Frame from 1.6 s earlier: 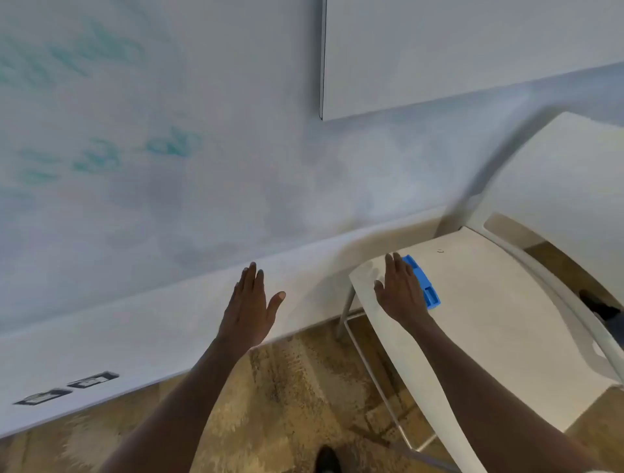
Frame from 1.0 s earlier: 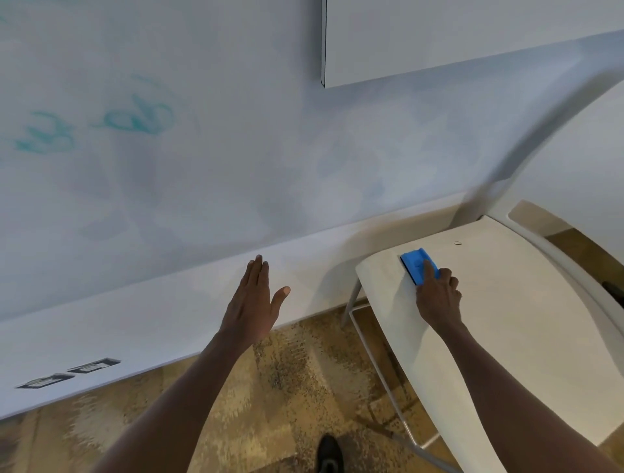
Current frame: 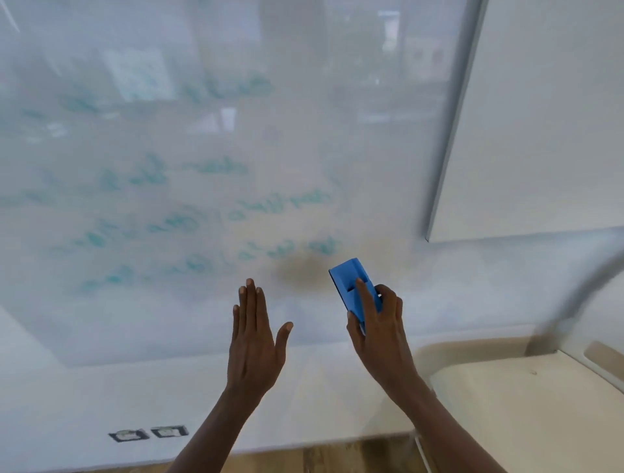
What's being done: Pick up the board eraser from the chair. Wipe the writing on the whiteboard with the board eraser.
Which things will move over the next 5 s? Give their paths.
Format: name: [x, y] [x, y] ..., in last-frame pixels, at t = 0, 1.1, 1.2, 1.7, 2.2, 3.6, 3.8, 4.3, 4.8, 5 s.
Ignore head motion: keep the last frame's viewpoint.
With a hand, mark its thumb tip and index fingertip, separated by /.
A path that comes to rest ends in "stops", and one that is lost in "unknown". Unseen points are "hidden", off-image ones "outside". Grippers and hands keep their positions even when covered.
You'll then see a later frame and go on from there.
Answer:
blue board eraser: [356, 292] outside outside outside outside outside outside outside outside outside
left hand: [287, 321]/[256, 288] outside outside outside outside outside outside outside outside outside
right hand: [349, 318]/[361, 281] [43, 125]/[22, 51] [29, 105]/[2, 27] outside outside outside outside outside outside outside

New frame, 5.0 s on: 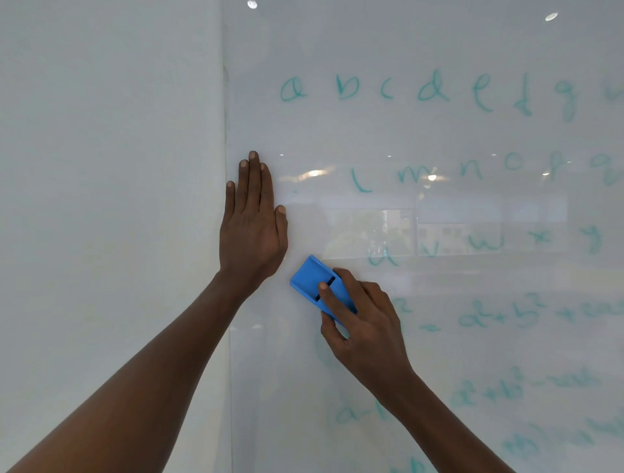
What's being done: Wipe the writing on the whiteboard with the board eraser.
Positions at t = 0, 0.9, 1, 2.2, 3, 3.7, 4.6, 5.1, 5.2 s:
blue board eraser: [326, 289] [304, 182] [301, 174] [338, 72] [434, 76] [328, 160] [458, 151] [429, 172] [411, 182]
right hand: [328, 309]/[325, 282] [302, 200]/[304, 175] [301, 191]/[302, 165] [332, 88]/[341, 56] [428, 87]/[444, 59] [327, 179]/[330, 149] [452, 168]/[466, 137] [420, 187]/[435, 160] [403, 197]/[414, 170]

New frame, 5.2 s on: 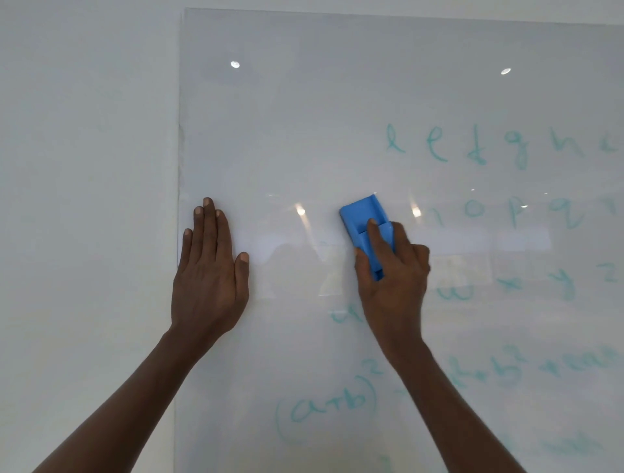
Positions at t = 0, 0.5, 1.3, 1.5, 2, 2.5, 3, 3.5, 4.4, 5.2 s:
blue board eraser: [370, 234] [290, 330] [424, 277] [431, 275] [395, 281] [300, 355] [276, 415] [318, 399] [435, 362] outside
left hand: [236, 254]/[213, 213] [237, 256]/[213, 214] [234, 257]/[211, 215] [235, 269]/[213, 227] [233, 339]/[212, 295] [231, 373]/[212, 328] [231, 381]/[210, 338] stops
right hand: [363, 250]/[372, 222] [287, 357]/[288, 324] [421, 292]/[430, 264] [424, 292]/[437, 265] [389, 296]/[400, 270] [296, 376]/[302, 344] [272, 439]/[278, 408] [322, 418]/[321, 392] [418, 370]/[438, 351] outside/[281, 470]

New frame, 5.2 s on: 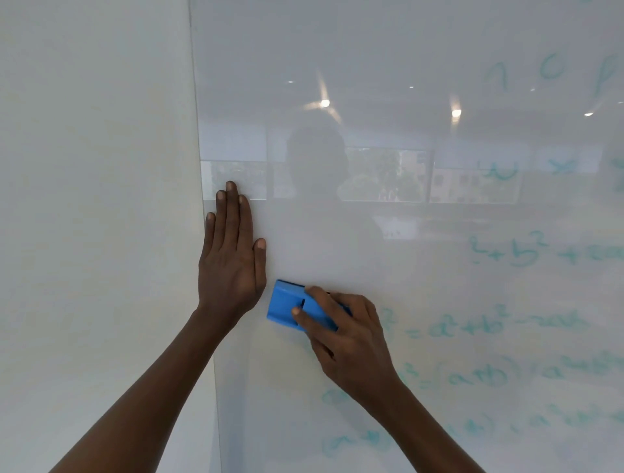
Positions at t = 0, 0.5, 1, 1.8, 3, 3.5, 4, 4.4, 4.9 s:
blue board eraser: [305, 308] [326, 273] [406, 165] [435, 111] [603, 50] outside outside outside outside
left hand: [253, 235]/[234, 193] [255, 241]/[237, 187] [330, 141]/[305, 86] [375, 79]/[346, 19] [381, 80]/[345, 22] stops
right hand: [312, 321]/[299, 305] [337, 285]/[325, 268] [408, 184]/[409, 153] [437, 135]/[436, 103] [591, 73]/[614, 35] [607, 63]/outside outside outside outside

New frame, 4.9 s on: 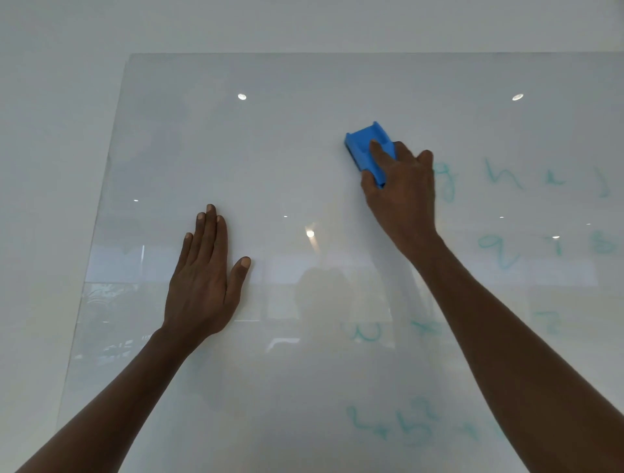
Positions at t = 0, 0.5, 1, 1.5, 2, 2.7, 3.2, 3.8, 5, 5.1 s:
blue board eraser: [371, 153] [456, 174] [328, 159] [273, 251] [299, 321] [428, 316] [463, 325] [301, 351] [463, 416] [472, 419]
left hand: [243, 256]/[216, 217] [243, 257]/[215, 216] [241, 255]/[216, 217] [237, 282]/[214, 242] [257, 341]/[229, 297] [258, 341]/[228, 298] [257, 340]/[229, 299] [253, 352]/[230, 308] [266, 410]/[240, 363] [267, 408]/[240, 363]
right hand: [371, 171]/[378, 141] [448, 186]/[470, 162] [321, 173]/[334, 147] [274, 280]/[282, 245] [294, 351]/[304, 314] [425, 335]/[434, 303] [443, 335]/[471, 312] [290, 376]/[306, 339] [449, 436]/[471, 402] [450, 435]/[478, 404]

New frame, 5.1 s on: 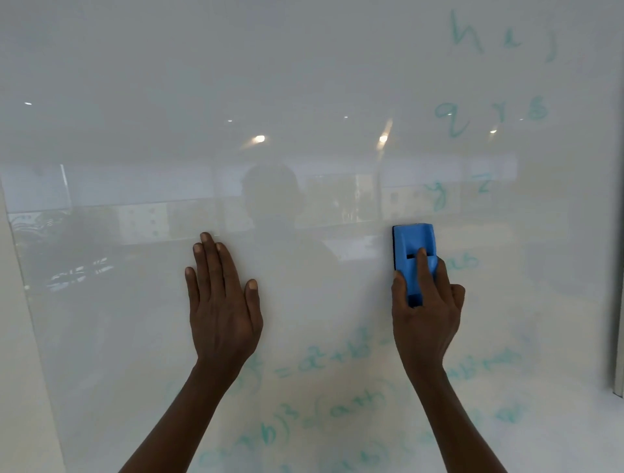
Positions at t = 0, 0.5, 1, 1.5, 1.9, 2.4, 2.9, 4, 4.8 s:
blue board eraser: [415, 261] [337, 263] [303, 271] [404, 258] [465, 255] [485, 255] [404, 246] [394, 189] [526, 183]
left hand: [244, 277]/[212, 243] [245, 278]/[213, 244] [249, 279]/[216, 239] [324, 250]/[297, 213] [328, 249]/[296, 214] [329, 249]/[297, 213] [326, 249]/[297, 213] [344, 178]/[319, 135] [345, 178]/[320, 138]
right hand: [398, 276]/[421, 250] [316, 275]/[338, 250] [293, 290]/[305, 262] [399, 274]/[409, 251] [459, 270]/[471, 245] [471, 266]/[488, 246] [399, 262]/[406, 238] [395, 208]/[398, 181] [510, 197]/[535, 172]

